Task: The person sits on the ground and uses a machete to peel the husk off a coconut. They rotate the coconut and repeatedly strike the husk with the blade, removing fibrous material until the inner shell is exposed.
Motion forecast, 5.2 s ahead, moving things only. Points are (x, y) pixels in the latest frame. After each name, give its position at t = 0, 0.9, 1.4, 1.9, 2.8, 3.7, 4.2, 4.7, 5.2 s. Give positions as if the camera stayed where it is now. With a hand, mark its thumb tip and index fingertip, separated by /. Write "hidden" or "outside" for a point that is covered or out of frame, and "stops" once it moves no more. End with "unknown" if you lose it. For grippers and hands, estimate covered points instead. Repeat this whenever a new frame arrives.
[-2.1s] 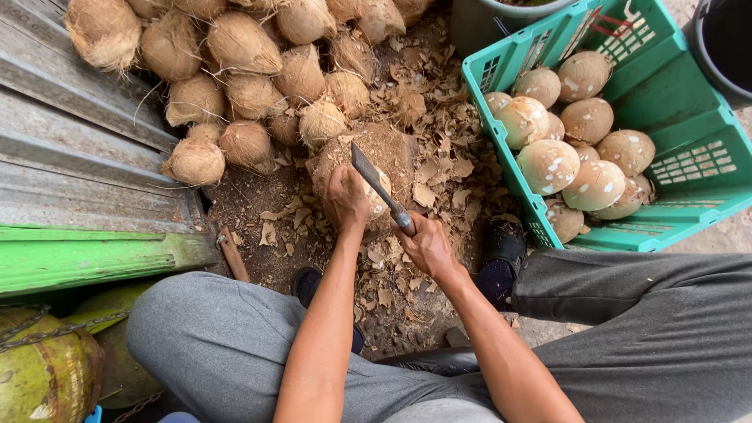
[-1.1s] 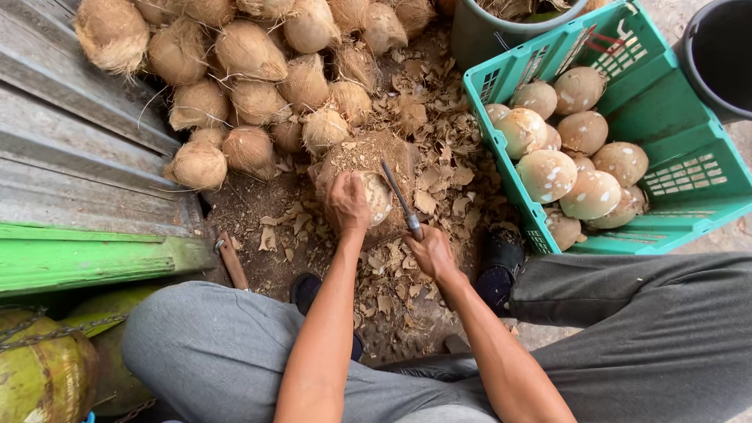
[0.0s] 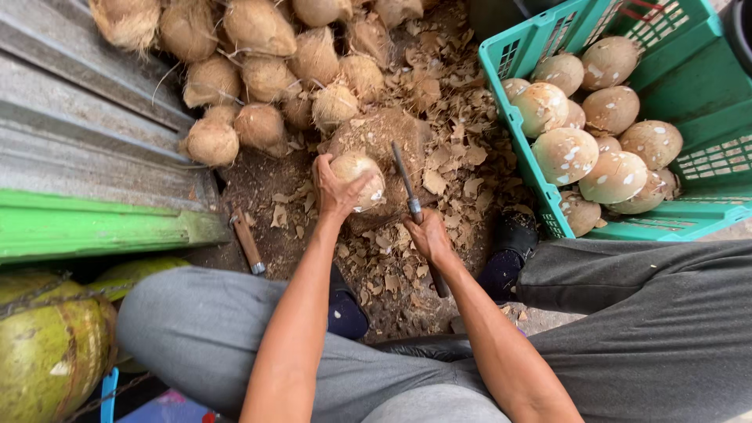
machete with wooden handle: (415, 207) (403, 205) (398, 203) (402, 191) (410, 203) (413, 190) (410, 192) (396, 194) (403, 204)
left hand: (370, 173)/(335, 156) (342, 148)/(347, 162) (343, 142)/(351, 161) (345, 152)/(346, 174) (342, 153)/(345, 172) (343, 152)/(349, 171) (342, 152)/(346, 171) (342, 152)/(345, 166) (349, 159)/(351, 169)
right hand: (404, 216)/(417, 230) (386, 211)/(406, 233) (380, 209)/(398, 230) (387, 207)/(401, 226) (399, 215)/(411, 228) (398, 201)/(411, 220) (397, 207)/(409, 221) (382, 209)/(403, 224) (389, 219)/(403, 235)

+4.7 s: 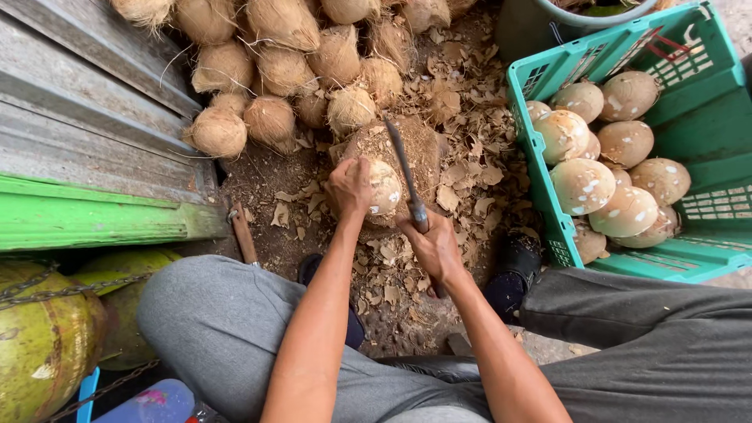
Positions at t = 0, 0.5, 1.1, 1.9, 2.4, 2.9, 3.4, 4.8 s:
machete with wooden handle: (416, 204) (421, 215) (420, 217) (433, 211) (435, 212) (429, 213) (424, 215) (423, 215)
left hand: (361, 154)/(361, 168) (367, 161)/(365, 172) (372, 159)/(361, 158) (395, 179)/(351, 161) (372, 158)/(358, 164) (358, 165)/(356, 172) (375, 157)/(368, 161) (371, 150)/(377, 167)
right hand: (400, 219)/(419, 237) (404, 229)/(417, 247) (403, 225)/(406, 235) (413, 222)/(423, 233) (415, 221)/(425, 230) (414, 225)/(422, 230) (410, 228)/(418, 232) (412, 222)/(421, 244)

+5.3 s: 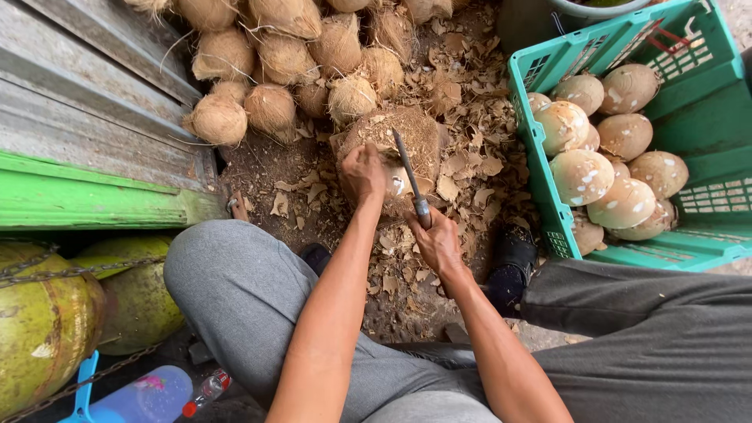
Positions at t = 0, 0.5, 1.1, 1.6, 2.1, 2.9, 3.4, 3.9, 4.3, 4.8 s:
machete with wooden handle: (421, 203) (427, 198) (435, 191) (439, 200) (426, 196) (432, 199) (429, 189) (417, 195) (425, 207) (425, 207)
left hand: (372, 143)/(379, 162) (379, 147)/(382, 154) (376, 146)/(377, 155) (381, 152)/(370, 161) (369, 148)/(365, 153) (370, 144)/(361, 153) (366, 145)/(368, 161) (376, 142)/(367, 167) (368, 153)/(366, 163) (367, 147)/(370, 158)
right hand: (407, 212)/(422, 230) (419, 211)/(424, 230) (420, 202)/(428, 226) (425, 211)/(431, 226) (413, 208)/(425, 228) (416, 202)/(431, 223) (415, 203)/(422, 220) (405, 206)/(421, 225) (415, 216)/(419, 224) (409, 214)/(419, 226)

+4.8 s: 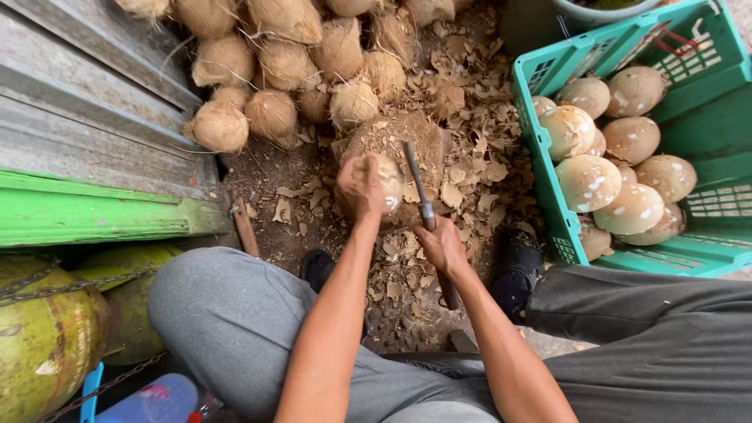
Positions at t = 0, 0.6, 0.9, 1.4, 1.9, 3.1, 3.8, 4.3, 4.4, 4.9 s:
machete with wooden handle: (427, 211) (432, 195) (417, 199) (432, 195) (428, 202) (417, 208) (410, 205) (426, 207) (423, 207) (418, 197)
left hand: (368, 152)/(371, 163) (370, 152)/(367, 167) (375, 154)/(371, 172) (369, 155)/(364, 159) (371, 155)/(365, 160) (364, 149)/(363, 165) (363, 146)/(361, 166) (377, 152)/(355, 153) (384, 158)/(349, 141) (371, 154)/(356, 148)
right hand: (411, 219)/(421, 231) (413, 204)/(426, 226) (403, 215)/(419, 232) (417, 211)/(427, 227) (414, 215)/(425, 228) (412, 217)/(422, 233) (410, 216)/(417, 234) (415, 217)/(427, 229) (411, 217)/(424, 229) (404, 204)/(416, 225)

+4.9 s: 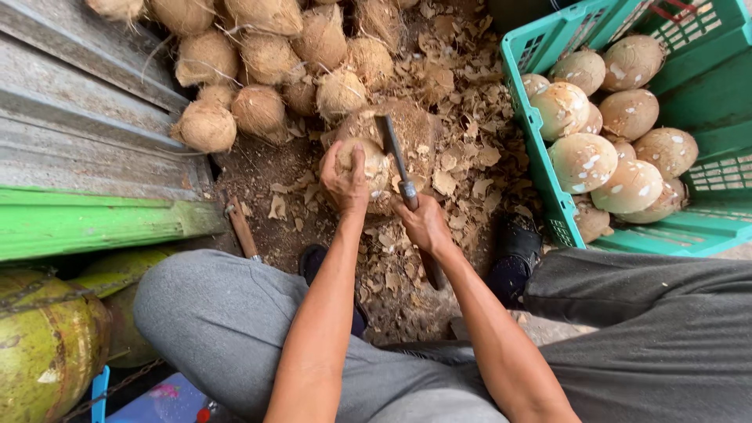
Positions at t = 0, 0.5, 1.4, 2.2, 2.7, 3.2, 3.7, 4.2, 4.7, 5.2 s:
partly peeled pale coconut: (361, 167) (359, 171) (357, 172) (362, 183) (361, 182) (360, 183) (360, 182) (355, 182) (360, 177) (366, 175)
machete with wooden handle: (408, 190) (405, 199) (412, 201) (415, 208) (402, 200) (415, 195) (419, 194) (408, 204) (412, 209) (415, 206)
left hand: (358, 150)/(344, 144) (353, 153)/(339, 147) (354, 157)/(334, 150) (360, 168)/(337, 158) (358, 172)/(335, 163) (359, 177)/(337, 164) (356, 174)/(337, 163) (342, 162)/(334, 165) (387, 185)/(347, 143) (374, 146)/(348, 146)
right hand: (395, 198)/(408, 218) (397, 208)/(407, 220) (395, 211)/(405, 223) (397, 211)/(410, 227) (393, 212)/(396, 226) (405, 213)/(415, 225) (401, 206)/(410, 223) (396, 218)/(408, 226) (398, 223)/(409, 231) (403, 214)/(416, 230)

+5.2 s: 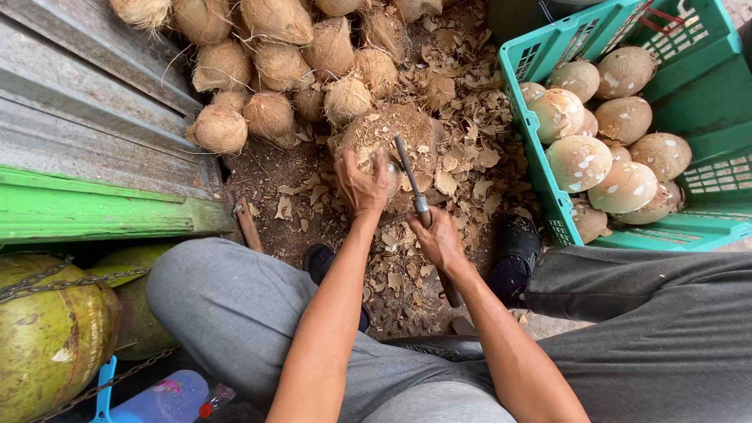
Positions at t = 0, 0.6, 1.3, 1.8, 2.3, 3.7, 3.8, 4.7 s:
machete with wooden handle: (421, 206) (425, 204) (421, 208) (417, 212) (430, 192) (417, 197) (429, 191) (403, 207)
left hand: (381, 147)/(356, 147) (380, 157)/(368, 153) (372, 167)/(357, 154) (372, 173)/(357, 157) (383, 166)/(355, 152) (370, 162)/(353, 159) (371, 161)/(355, 156) (378, 166)/(333, 161)
right hand: (409, 214)/(421, 230) (415, 215)/(418, 227) (404, 219)/(423, 230) (411, 224)/(420, 235) (413, 209)/(426, 225) (405, 215)/(412, 226) (411, 203)/(419, 216) (388, 219)/(398, 232)

